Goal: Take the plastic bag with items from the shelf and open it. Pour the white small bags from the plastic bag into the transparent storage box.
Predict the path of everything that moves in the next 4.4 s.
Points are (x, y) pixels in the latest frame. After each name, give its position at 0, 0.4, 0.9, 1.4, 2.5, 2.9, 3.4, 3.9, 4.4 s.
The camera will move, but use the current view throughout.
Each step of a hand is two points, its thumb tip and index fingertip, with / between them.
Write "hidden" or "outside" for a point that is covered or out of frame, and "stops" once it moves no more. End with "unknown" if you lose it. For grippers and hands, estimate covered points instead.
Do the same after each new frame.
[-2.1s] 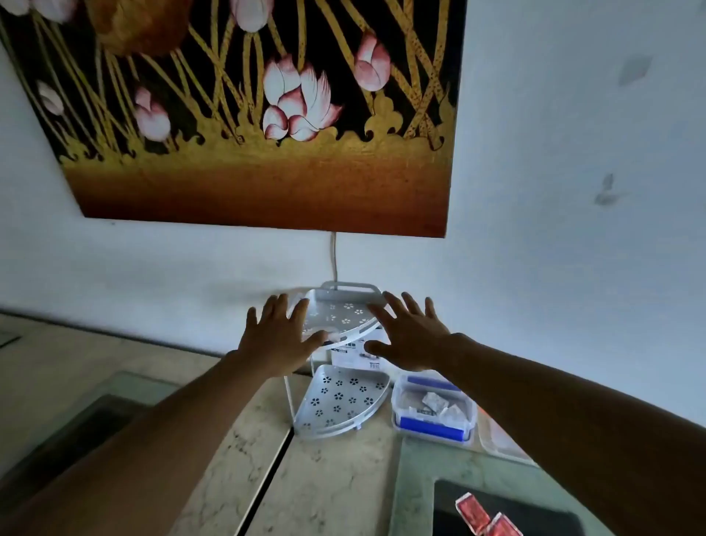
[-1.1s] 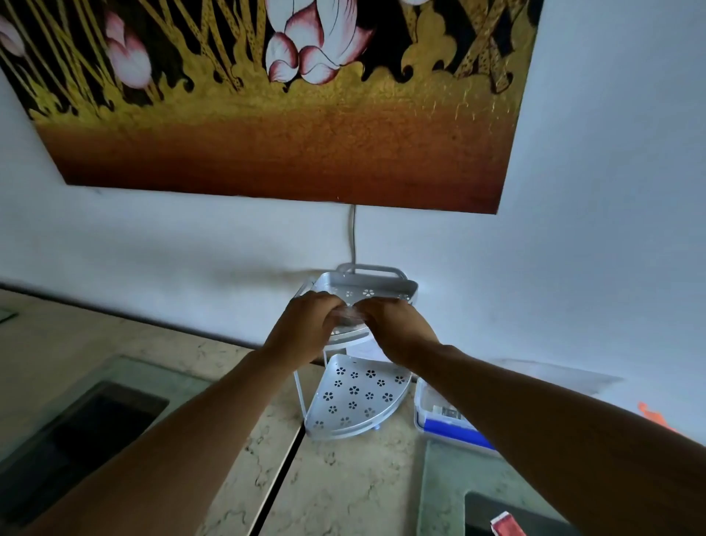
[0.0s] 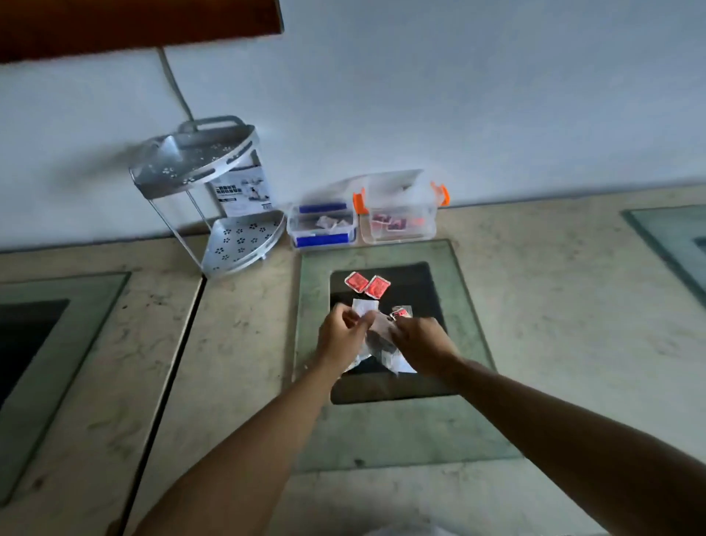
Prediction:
clear plastic zip bag: (381, 336) (387, 397) (387, 404) (389, 406) (382, 401) (379, 381) (376, 368) (361, 348) (324, 255)
left hand: (375, 315)/(365, 330) (377, 374)/(383, 383) (385, 387)/(384, 396) (379, 385)/(383, 393) (371, 383)/(375, 397) (372, 371)/(369, 389) (362, 364)/(356, 358) (376, 374)/(368, 351) (339, 258)/(336, 273)
right hand: (389, 356)/(399, 357) (385, 381)/(392, 394) (388, 388)/(392, 403) (384, 388)/(389, 399) (381, 387)/(383, 390) (391, 366)/(391, 374) (386, 354)/(393, 358) (369, 324)/(370, 331) (332, 276)/(335, 277)

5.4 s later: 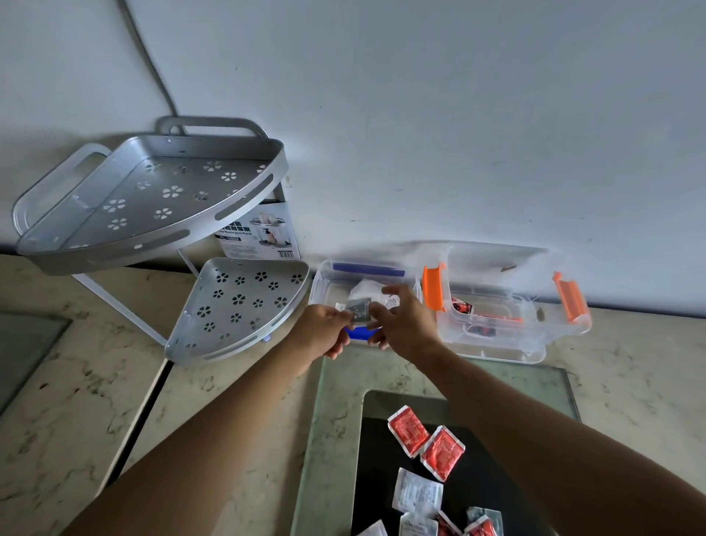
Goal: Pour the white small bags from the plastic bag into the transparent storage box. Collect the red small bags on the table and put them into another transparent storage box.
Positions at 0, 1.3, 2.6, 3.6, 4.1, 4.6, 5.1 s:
clear plastic zip bag: (365, 305) (364, 285) (344, 361) (363, 317) (395, 431) outside outside
left hand: (348, 314)/(349, 331) (343, 262)/(337, 283) (340, 376)/(335, 381) (345, 324)/(346, 331) (378, 436)/(378, 422) outside outside
right hand: (372, 303)/(382, 292) (396, 260)/(383, 261) (355, 363)/(351, 358) (379, 324)/(390, 299) (419, 463)/(417, 434) outside outside

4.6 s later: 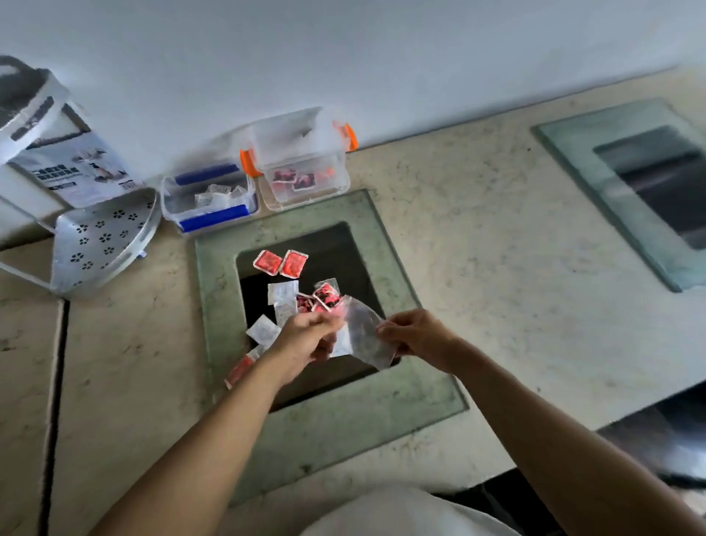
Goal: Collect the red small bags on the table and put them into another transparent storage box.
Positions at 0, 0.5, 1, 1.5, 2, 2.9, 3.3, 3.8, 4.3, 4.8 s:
clear plastic zip bag: (366, 334) (480, 383) (502, 403) (502, 401) (489, 383) stops
bunch of red sachets: (320, 300) (320, 300) (320, 300) (320, 300) (320, 300) (320, 300) (320, 300) (327, 302) (333, 309) (338, 314)
red sachet: (239, 370) (239, 370) (239, 370) (239, 370) (239, 370) (246, 366) (249, 364) (244, 353) (301, 311) (305, 322)
left hand: (348, 326)/(345, 329) (453, 376)/(446, 374) (475, 383)/(490, 370) (483, 398)/(491, 371) (393, 368)/(384, 335) (266, 391)/(260, 368) (266, 389)/(247, 362) (252, 361)/(234, 344) (303, 312)/(296, 288) (306, 327)/(302, 295)
right hand: (384, 334)/(385, 340) (505, 390)/(503, 401) (531, 411)/(548, 396) (510, 419)/(529, 396) (410, 360)/(417, 334) (317, 345)/(316, 330) (317, 304)/(319, 287) (320, 308)/(335, 293) (333, 326)/(338, 302) (340, 326)/(349, 312)

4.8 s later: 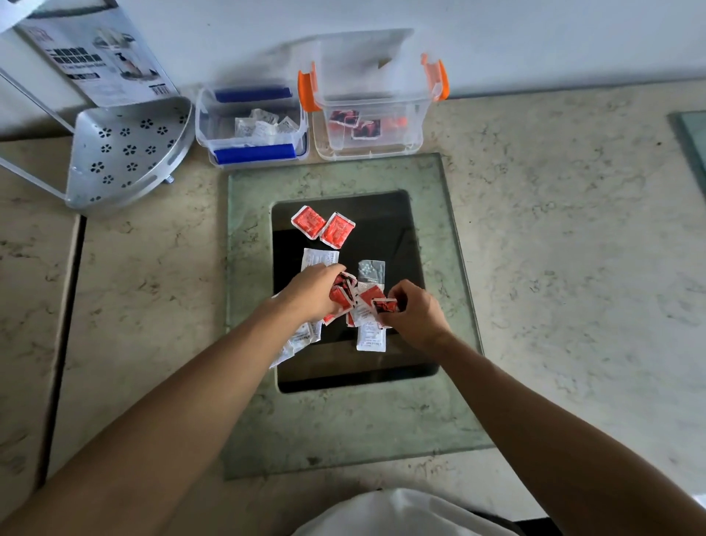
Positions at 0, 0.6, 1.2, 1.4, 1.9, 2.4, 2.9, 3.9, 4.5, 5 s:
bunch of red sachets: (377, 302) (385, 294) (374, 282) (370, 278) (327, 327) (326, 326) (358, 303) (319, 293) (287, 232) (277, 253)
red sachet: (339, 302) (333, 303) (323, 294) (321, 289) hidden hidden hidden hidden hidden hidden
red sachet: (336, 230) (336, 230) (336, 230) (336, 230) (336, 230) (336, 230) (336, 230) (336, 230) (339, 233) (305, 225)
white sachet: (363, 315) (363, 315) (363, 315) (363, 315) (364, 313) (365, 311) (372, 318) hidden (386, 303) (386, 303)
left hand: (339, 309)/(340, 270) (336, 314)/(327, 293) (327, 291)/(326, 277) (328, 286)/(325, 283) (338, 314)/(335, 292) (338, 311)/(341, 300) (361, 319)/(362, 281) (325, 283)/(332, 265) (287, 217)/(283, 203) (268, 229)/(269, 220)
right hand: (379, 318)/(392, 305) (377, 309)/(391, 296) (372, 286)/(370, 286) (365, 278)/(360, 282) (340, 318)/(344, 326) (370, 321)/(377, 307) (387, 325)/(397, 312) (316, 278)/(320, 277) (332, 233)/(337, 220) (297, 233)/(315, 213)

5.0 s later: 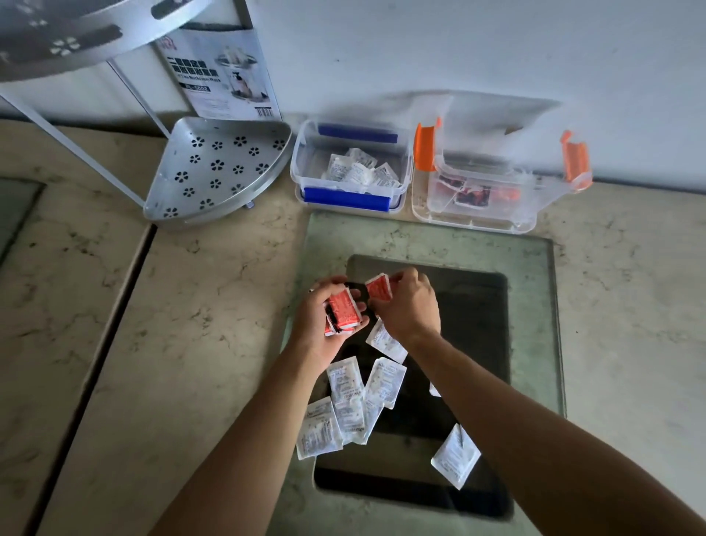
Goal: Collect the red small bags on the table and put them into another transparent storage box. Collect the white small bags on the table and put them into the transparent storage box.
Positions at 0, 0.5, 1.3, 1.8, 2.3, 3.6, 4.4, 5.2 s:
bunch of red sachets: (343, 312) (356, 292) (500, 134) (482, 174) (471, 183) stops
white sachet: (456, 456) (456, 456) (456, 456) (456, 456) (456, 456) (456, 456) (446, 468) (411, 424)
white sachet: (435, 389) (435, 389) (435, 389) (435, 389) (435, 389) (435, 389) (454, 393) (406, 389)
left hand: (345, 291)/(348, 281) (356, 271)/(367, 278) (484, 135)/(482, 116) (468, 156)/(464, 155) (480, 149)/(487, 130) (454, 462)/(441, 436) (431, 468)/(426, 465) (417, 432)/(427, 412)
right hand: (373, 299)/(398, 280) (355, 280)/(358, 284) (518, 115)/(514, 121) (515, 160)/(510, 171) (537, 148)/(522, 144) (482, 439)/(504, 426) (479, 445)/(499, 417) (410, 445)/(413, 422)

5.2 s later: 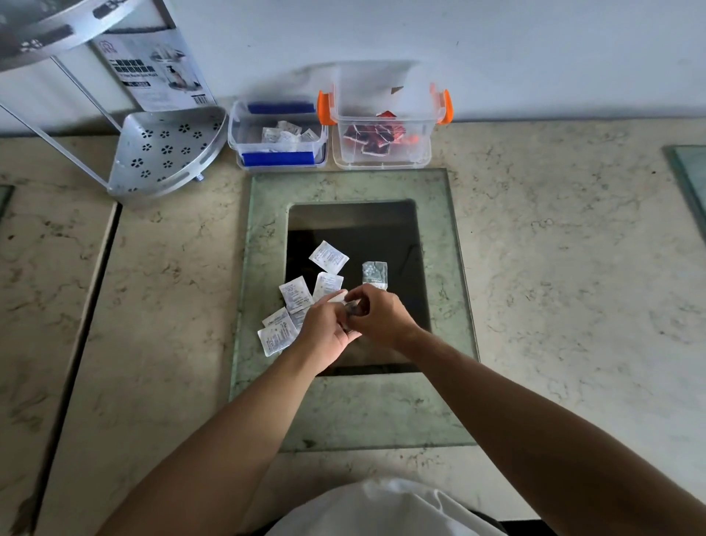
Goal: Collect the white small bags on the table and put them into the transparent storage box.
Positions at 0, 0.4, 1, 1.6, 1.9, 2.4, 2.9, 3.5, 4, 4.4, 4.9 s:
white sachet: (344, 304) (343, 309) (310, 294) (285, 300) (281, 305) (273, 332) (243, 357) (259, 361) (262, 357) (248, 358) (243, 356)
silvery white sachet: (375, 274) (375, 277) (306, 273) hidden hidden hidden hidden hidden hidden hidden hidden
white sachet: (329, 257) (329, 257) (329, 257) (294, 264) hidden hidden hidden hidden hidden hidden hidden
white sachet: (328, 285) (328, 285) (328, 285) (328, 285) (320, 285) (296, 309) hidden hidden hidden hidden hidden
white sachet: (296, 294) (296, 294) (296, 294) (296, 294) (296, 294) (296, 294) (292, 293) (304, 299) (313, 292) (278, 341) hidden
left hand: (349, 310)/(356, 296) (340, 301)/(344, 288) (313, 273)/(315, 279) (282, 279)/(286, 281) (275, 292)/(277, 281) (260, 302)/(286, 312) (235, 347)/(239, 330) (259, 344)/(256, 334) (262, 337)/(261, 329) (250, 329)/(262, 332) (240, 360)/(237, 339)
right hand: (343, 316)/(346, 304) (370, 279)/(389, 269) (313, 279)/(312, 274) (298, 279)/(296, 271) (312, 287)/(310, 274) (285, 318)/(282, 311) (300, 309)/(282, 282) (306, 321)/(289, 280) (308, 306)/(306, 286) (260, 357)/(246, 345) (280, 342)/(276, 314)

